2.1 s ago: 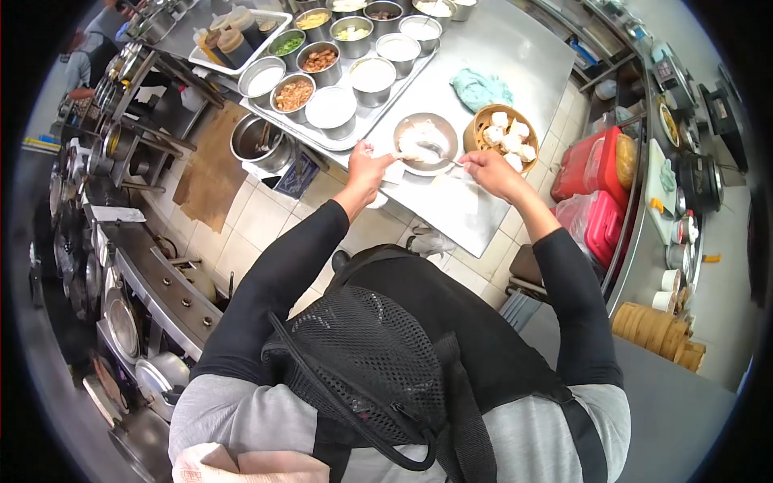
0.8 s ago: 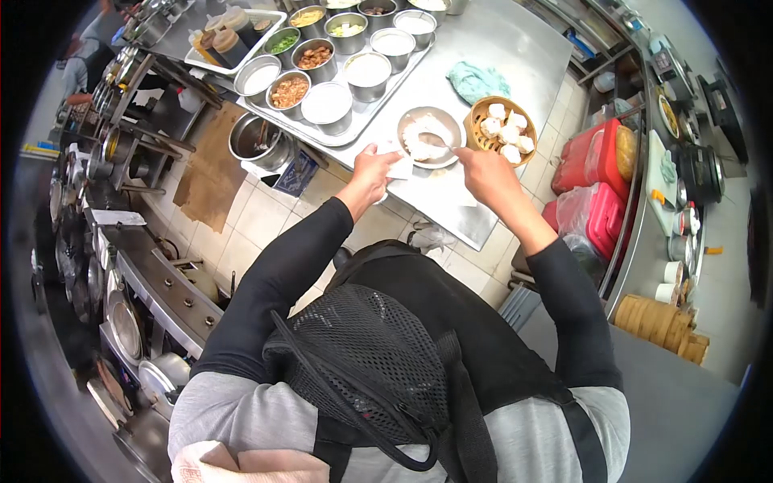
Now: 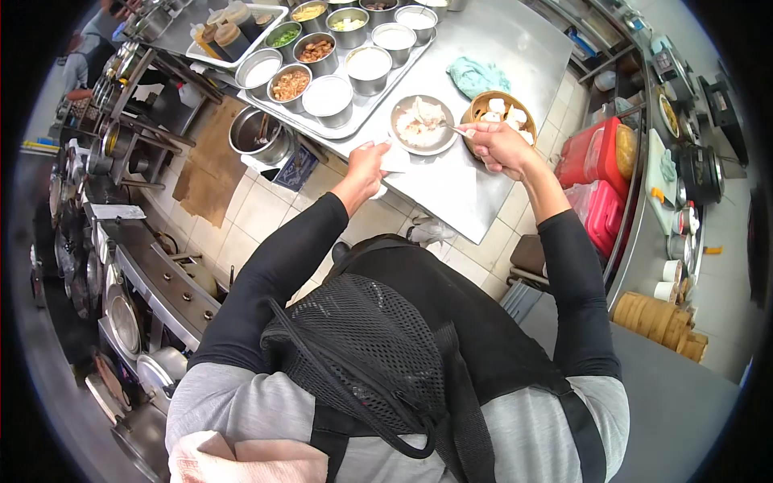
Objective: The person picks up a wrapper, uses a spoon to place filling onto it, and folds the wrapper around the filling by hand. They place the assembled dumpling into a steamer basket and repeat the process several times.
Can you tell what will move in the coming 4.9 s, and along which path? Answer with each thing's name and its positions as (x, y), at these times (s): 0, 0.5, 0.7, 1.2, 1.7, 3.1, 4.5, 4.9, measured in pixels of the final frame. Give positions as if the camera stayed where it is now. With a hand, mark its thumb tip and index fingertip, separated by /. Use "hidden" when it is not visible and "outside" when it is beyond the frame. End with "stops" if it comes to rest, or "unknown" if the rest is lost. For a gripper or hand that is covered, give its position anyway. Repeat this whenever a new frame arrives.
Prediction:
metal spoon: (446, 126) (406, 153) (394, 160) (389, 167) (378, 166) (328, 118) (300, 163) (356, 136)
dumpling wrapper with filling: (395, 158) (378, 159) (377, 163) (352, 170) (338, 171) (286, 171) (296, 177) (275, 173)
left hand: (388, 140)/(385, 137) (355, 132)/(378, 134) (370, 143)/(377, 142) (343, 154)/(351, 145) (326, 154)/(335, 142) (312, 179)/(295, 144) (311, 179)/(297, 169) (300, 171)/(286, 145)
right hand: (470, 133)/(457, 129) (430, 154)/(422, 156) (411, 168)/(406, 159) (420, 178)/(414, 173) (410, 189)/(405, 185) (357, 140)/(351, 150) (324, 141)/(348, 137) (384, 129)/(398, 139)

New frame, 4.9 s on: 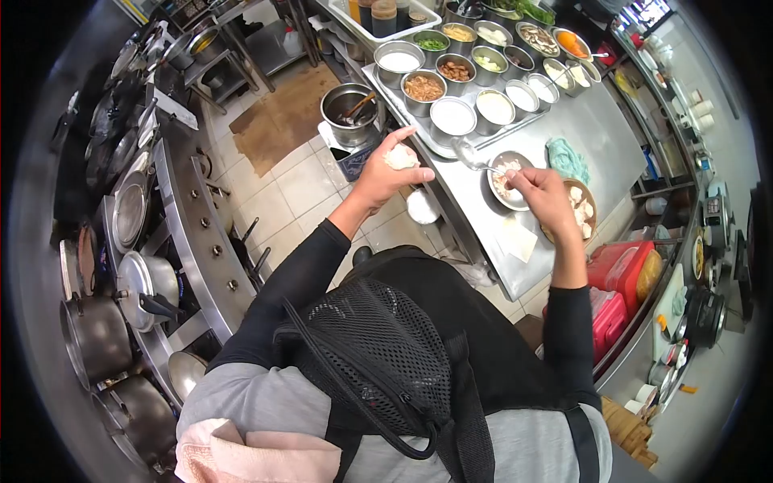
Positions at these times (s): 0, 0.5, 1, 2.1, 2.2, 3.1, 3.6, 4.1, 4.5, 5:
metal spoon: (481, 165) (481, 167) (443, 162) (455, 163) (462, 152) (449, 159) (444, 162) (495, 183) (445, 164) (463, 153)
dumpling wrapper with filling: (401, 157) (411, 158) (413, 164) (406, 173) (401, 172) (405, 165) (408, 177) (388, 162) (405, 168) (400, 173)
left hand: (428, 169)/(421, 139) (443, 173)/(437, 160) (435, 174)/(429, 157) (425, 185)/(417, 175) (423, 185)/(415, 175) (431, 184)/(430, 165) (434, 188)/(425, 177) (405, 182)/(403, 158) (433, 185)/(429, 169) (422, 190)/(419, 176)
right hand: (509, 173)/(511, 185) (511, 178)/(508, 196) (479, 149)/(494, 154) (483, 146)/(494, 148) (492, 140)/(506, 144) (483, 151)/(496, 156) (479, 143)/(491, 145) (519, 184)/(525, 198) (486, 154)/(501, 157) (497, 146)/(511, 150)

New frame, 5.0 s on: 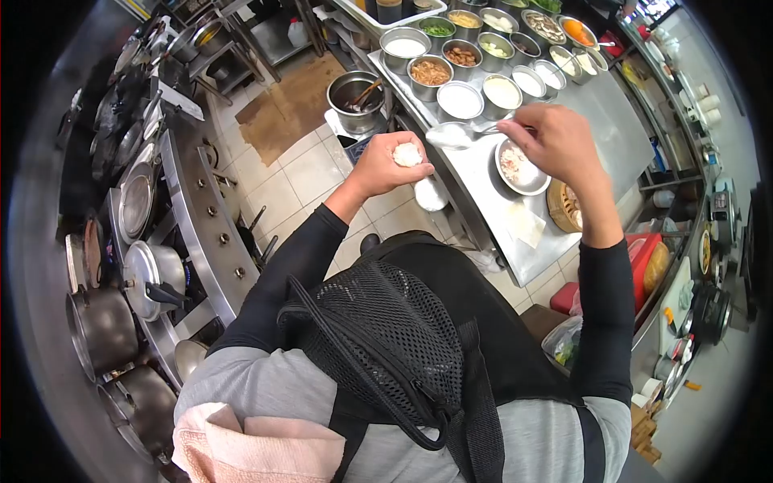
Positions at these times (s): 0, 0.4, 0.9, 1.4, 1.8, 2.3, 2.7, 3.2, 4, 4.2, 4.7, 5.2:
metal spoon: (471, 133) (520, 152) (494, 165) (579, 280) (603, 252) (593, 256) (568, 242) (579, 234) (524, 183) (536, 179) (515, 174) (535, 178)
dumpling wrapper with filling: (407, 155) (410, 152) (420, 155) (586, 196) (576, 209) stops
dumpling wrapper with filling: hidden hidden hidden hidden hidden hidden (536, 216) (542, 203) (494, 177) (489, 177) (490, 170) (479, 171)
left hand: (429, 170)/(426, 157) (425, 172)/(428, 135) (446, 169)/(441, 152) (590, 209)/(590, 188) (582, 219)/(581, 198) (526, 151)/(529, 147) (539, 223)/(536, 217) (543, 208)/(547, 201) (501, 165)/(499, 162) (493, 165)/(492, 160) (501, 158)/(497, 153) (482, 157)/(482, 159)
right hand: (504, 125)/(518, 130) (546, 155)/(557, 167) (529, 177)/(531, 187) (587, 300)/(575, 306) (599, 270)/(594, 276) (591, 278)/(584, 278) (566, 265)/(561, 268) (575, 259)/(570, 261) (536, 194)/(529, 194) (549, 194)/(542, 193) (526, 186)/(522, 185) (542, 192)/(535, 193)

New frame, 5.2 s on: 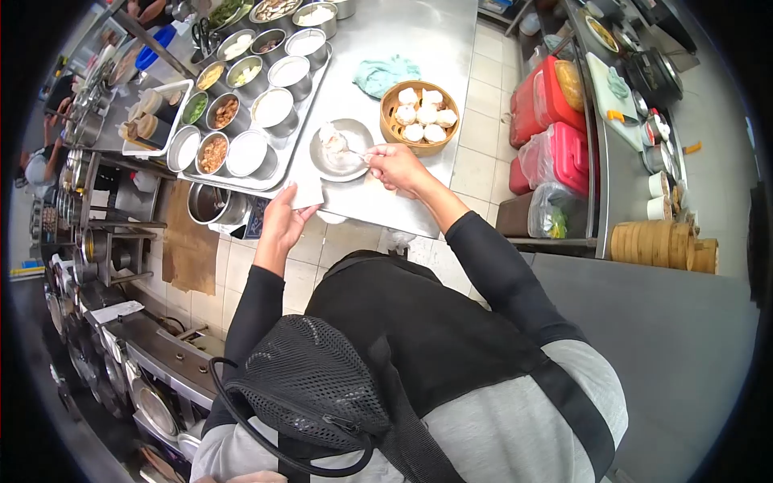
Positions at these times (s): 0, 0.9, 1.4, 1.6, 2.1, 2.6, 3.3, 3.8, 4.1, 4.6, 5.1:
metal spoon: (350, 151) (327, 173) (332, 155) (324, 155) (288, 145) (250, 161) (208, 183) (226, 169) (229, 160) (222, 195) (209, 235)
dumpling wrapper with filling: (307, 191) (302, 177) (295, 193) (300, 198) (274, 222) (250, 220) (208, 243) (228, 234) (227, 231) (209, 240) (223, 242)
left hand: (295, 181)/(303, 178) (277, 162)/(298, 157) (276, 180)/(290, 174) (285, 184)/(295, 180) (298, 246)/(268, 184) (277, 245)/(263, 214) (196, 252)/(203, 235) (259, 253)/(212, 203) (246, 242)/(222, 214) (234, 233)/(212, 216) (246, 238)/(227, 220)
right hand: (368, 155)/(364, 160) (350, 181)/(347, 174) (357, 177)/(354, 179) (319, 201)/(325, 191) (286, 195)/(293, 198) (268, 206)/(266, 193) (240, 238)/(222, 216) (232, 226)/(230, 216) (248, 219)/(251, 213) (254, 183)/(263, 194) (211, 204)/(229, 186)

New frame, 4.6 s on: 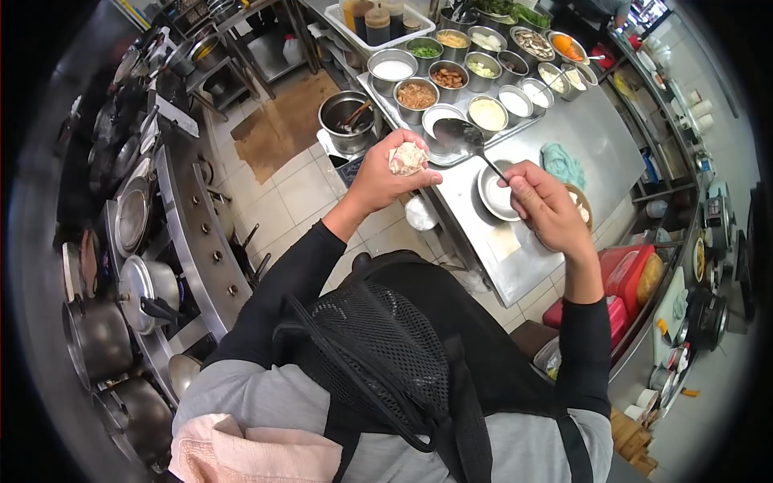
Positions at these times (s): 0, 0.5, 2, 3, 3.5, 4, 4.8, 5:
metal spoon: (477, 150) (449, 164) (443, 154) (498, 144) (436, 163) (448, 147) (424, 160) (444, 144)
dumpling wrapper with filling: (407, 158) (419, 172) (413, 167) (402, 163) (397, 165) (393, 166) (391, 167) (387, 173)
left hand: (437, 176)/(428, 146) (446, 191)/(438, 162) (440, 177)/(434, 158) (419, 188)/(420, 141) (426, 181)/(423, 160) (419, 187)/(417, 157) (426, 183)/(415, 164) (414, 187)/(407, 172)
right hand: (515, 174)/(505, 183) (484, 152)/(505, 157) (483, 136)/(506, 142) (527, 136)/(545, 149) (475, 148)/(495, 153) (485, 125)/(507, 134) (454, 139)/(481, 143) (472, 122)/(495, 129)

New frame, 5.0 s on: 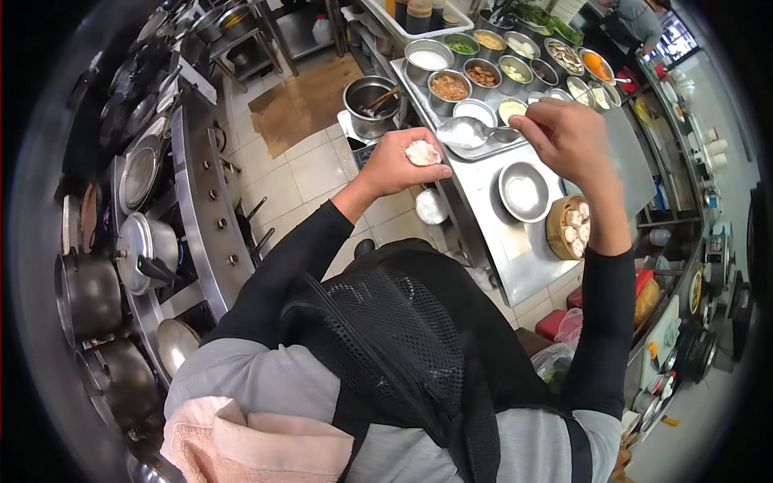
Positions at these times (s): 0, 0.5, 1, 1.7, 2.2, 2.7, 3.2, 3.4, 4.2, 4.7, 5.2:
metal spoon: (486, 132) (500, 159) (624, 240) (601, 193) (598, 192) (617, 202) (597, 281) (571, 267) (539, 190) (386, 95) (385, 10)
dumpling wrapper with filling: (422, 153) (436, 164) (562, 194) (577, 207) (578, 211) (570, 214) (571, 210) (571, 210) hidden hidden hidden
square dumpling wrapper: (517, 243) (517, 243) (517, 243) (517, 243) (517, 243) (517, 243) (508, 243) (507, 245) (333, 117) (305, 26) outside
left hand: (449, 170)/(442, 154) (461, 185)/(452, 168) (565, 208)/(573, 193) (579, 218)/(587, 202) (580, 215)/(584, 206) (579, 216)/(581, 208) (525, 245)/(530, 239) (518, 249)/(526, 238) (324, 109)/(322, 114) (283, 17)/(295, 15) outside
right hand: (515, 116)/(535, 126) (524, 143)/(541, 151) (604, 258)/(611, 268) (581, 223)/(599, 221) (581, 223)/(596, 219) (599, 235)/(607, 238) (591, 300)/(585, 305) (573, 292)/(566, 291) (530, 212)/(539, 206) (387, 113)/(388, 116) (377, 20)/(378, 22)

